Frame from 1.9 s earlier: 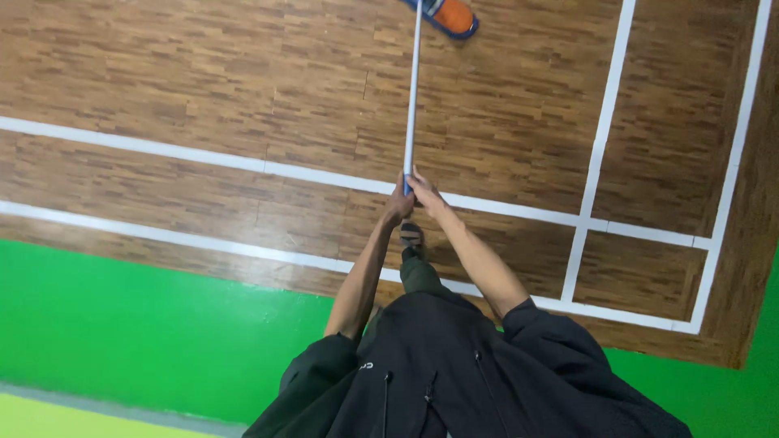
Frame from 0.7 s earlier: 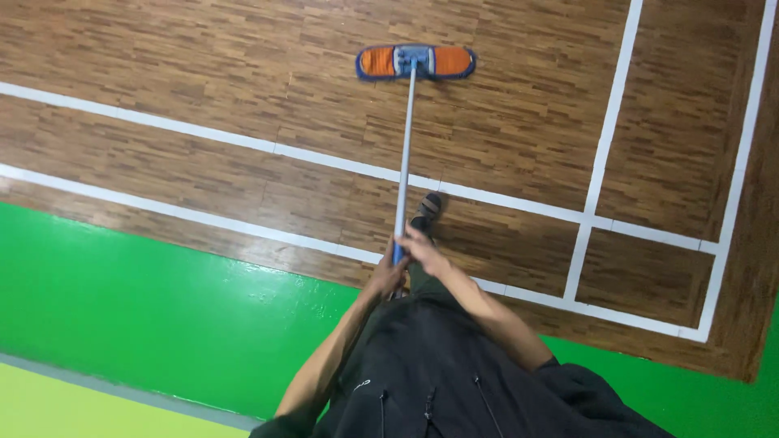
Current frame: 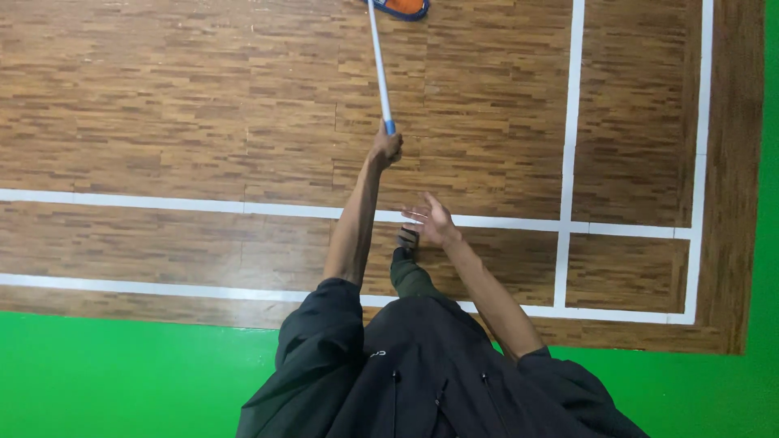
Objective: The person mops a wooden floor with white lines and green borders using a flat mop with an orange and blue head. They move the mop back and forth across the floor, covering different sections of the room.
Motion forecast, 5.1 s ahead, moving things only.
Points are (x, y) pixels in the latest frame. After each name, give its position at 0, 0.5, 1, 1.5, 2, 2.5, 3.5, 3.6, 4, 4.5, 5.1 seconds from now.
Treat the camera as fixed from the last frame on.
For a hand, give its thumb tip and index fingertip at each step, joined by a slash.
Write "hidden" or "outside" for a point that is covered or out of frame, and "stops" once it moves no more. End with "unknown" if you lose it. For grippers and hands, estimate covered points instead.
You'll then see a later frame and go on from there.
flat mop with orange and blue head: (377, 55) (372, 110) (370, 179) (386, 99) (389, 30) (419, 93) outside outside outside (415, 38) outside
left hand: (401, 133)/(383, 116) (388, 220)/(373, 202) (391, 319)/(374, 290) (403, 207)/(378, 188) (399, 162)/(383, 144) (449, 178)/(453, 168) (395, 14)/outside (391, 7)/outside (403, 7)/outside (438, 152)/(430, 151) (416, 67)/(428, 48)
right hand: (423, 190)/(416, 196) (387, 206)/(388, 210) (375, 289)/(372, 292) (399, 184)/(397, 193) (405, 116)/(406, 113) (447, 205)/(451, 197) outside outside (405, 14)/(409, 19) (432, 155)/(439, 147) (414, 67)/(420, 69)

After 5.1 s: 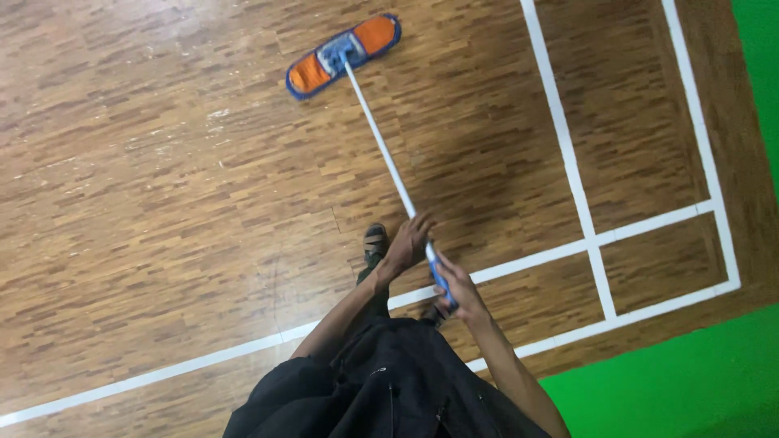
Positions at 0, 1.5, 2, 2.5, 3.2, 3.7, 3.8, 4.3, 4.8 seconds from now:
flat mop with orange and blue head: (386, 155) (363, 118) (330, 9) outside (370, 39) outside outside outside outside
left hand: (431, 242)/(437, 224) (418, 211)/(410, 208) (370, 120)/(375, 90) (344, 62)/(334, 20) (411, 136)/(411, 129) (393, 66)/(396, 39) (382, 54)/(392, 30) outside (380, 67)/(408, 47)
right hand: (437, 265)/(438, 250) (420, 248)/(422, 232) (382, 122)/(387, 117) (352, 26)/(360, 25) (429, 137)/(433, 135) (392, 65)/(398, 61) (378, 38)/(384, 36) outside (402, 73)/(407, 71)

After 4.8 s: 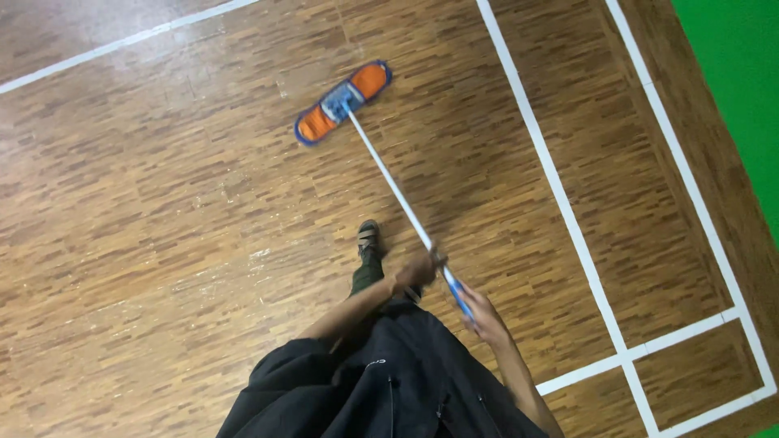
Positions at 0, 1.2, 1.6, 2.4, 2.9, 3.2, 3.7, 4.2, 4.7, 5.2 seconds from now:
flat mop with orange and blue head: (397, 192) (353, 115) (371, 158) (366, 143) (311, 41) (298, 33) (347, 110) (359, 112) (339, 59) (364, 99)
left hand: (428, 263)/(454, 250) (377, 196)/(391, 168) (408, 219)/(412, 217) (408, 218)/(414, 198) (347, 174)/(344, 138) (340, 164)/(334, 129) (388, 181)/(396, 172) (409, 193)/(415, 167) (388, 194)/(372, 161) (394, 200)/(381, 171)
right hand: (456, 293)/(458, 280) (387, 183)/(390, 178) (418, 243)/(421, 233) (417, 232)/(417, 220) (355, 104)/(359, 97) (346, 110)/(352, 106) (398, 203)/(405, 202) (414, 194)/(418, 193) (388, 121)/(391, 118) (420, 172)/(421, 166)

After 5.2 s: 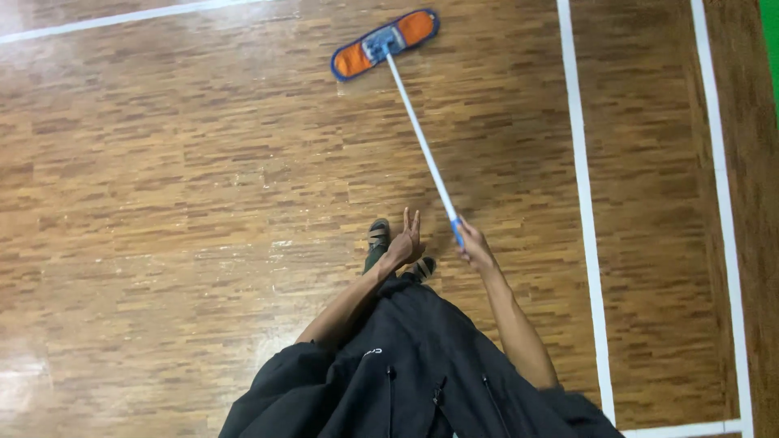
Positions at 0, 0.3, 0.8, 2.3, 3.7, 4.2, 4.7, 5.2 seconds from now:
flat mop with orange and blue head: (420, 136) (439, 178) (419, 105) (407, 128) (378, 10) (383, 64) (375, 7) outside
left hand: (424, 244)/(418, 212) (450, 251)/(460, 219) (445, 184)/(451, 174) (441, 206)/(435, 205) (385, 92)/(402, 64) (411, 155)/(417, 140) (405, 90)/(411, 68) (390, 22)/outside
right hand: (457, 224)/(460, 216) (482, 288)/(489, 280) (453, 213)/(467, 193) (428, 237)/(446, 212) (402, 100)/(409, 95) (409, 155)/(419, 146) (398, 82)/(407, 79) outside

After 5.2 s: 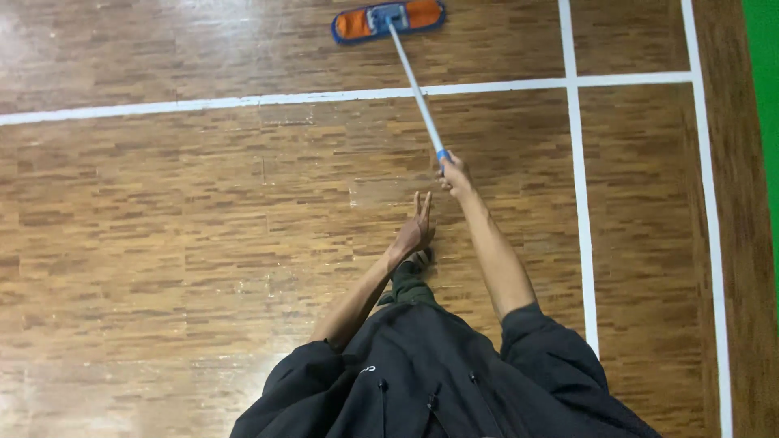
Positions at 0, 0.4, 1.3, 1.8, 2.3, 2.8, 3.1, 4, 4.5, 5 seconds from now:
flat mop with orange and blue head: (416, 90) (422, 101) (451, 134) (415, 2) (404, 0) (446, 119) (446, 116) (412, 1) (448, 114) (452, 114)
left hand: (433, 226)/(434, 190) (432, 212)/(432, 175) (468, 201)/(478, 186) (424, 111)/(421, 73) (415, 102)/(419, 65) (477, 225)/(475, 224) (474, 211)/(477, 208) (404, 119)/(404, 79) (467, 205)/(481, 188) (481, 197)/(483, 186)
right hand: (441, 156)/(448, 149) (446, 188)/(452, 179) (486, 236)/(489, 223) (439, 83)/(443, 82) (425, 100)/(432, 96) (482, 232)/(485, 222) (472, 222)/(475, 204) (436, 96)/(442, 90) (482, 224)/(485, 208) (495, 216)/(496, 201)

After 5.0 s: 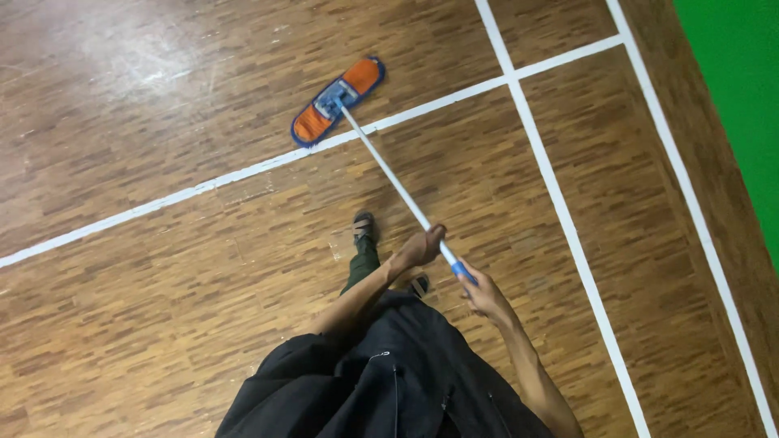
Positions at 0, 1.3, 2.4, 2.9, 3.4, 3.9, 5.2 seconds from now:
flat mop with orange and blue head: (393, 179) (372, 170) (307, 44) (304, 64) (331, 95) (301, 9) (339, 6)
left hand: (446, 245)/(445, 233) (427, 250)/(431, 231) (357, 157)/(347, 117) (366, 150)/(370, 136) (392, 188)/(389, 179) (361, 103)/(359, 86) (390, 87)/(391, 88)
right hand: (461, 276)/(458, 257) (435, 271)/(436, 253) (361, 119)/(365, 111) (353, 151)/(361, 144) (385, 177)/(386, 169) (353, 89)/(357, 90) (395, 75)/(397, 73)

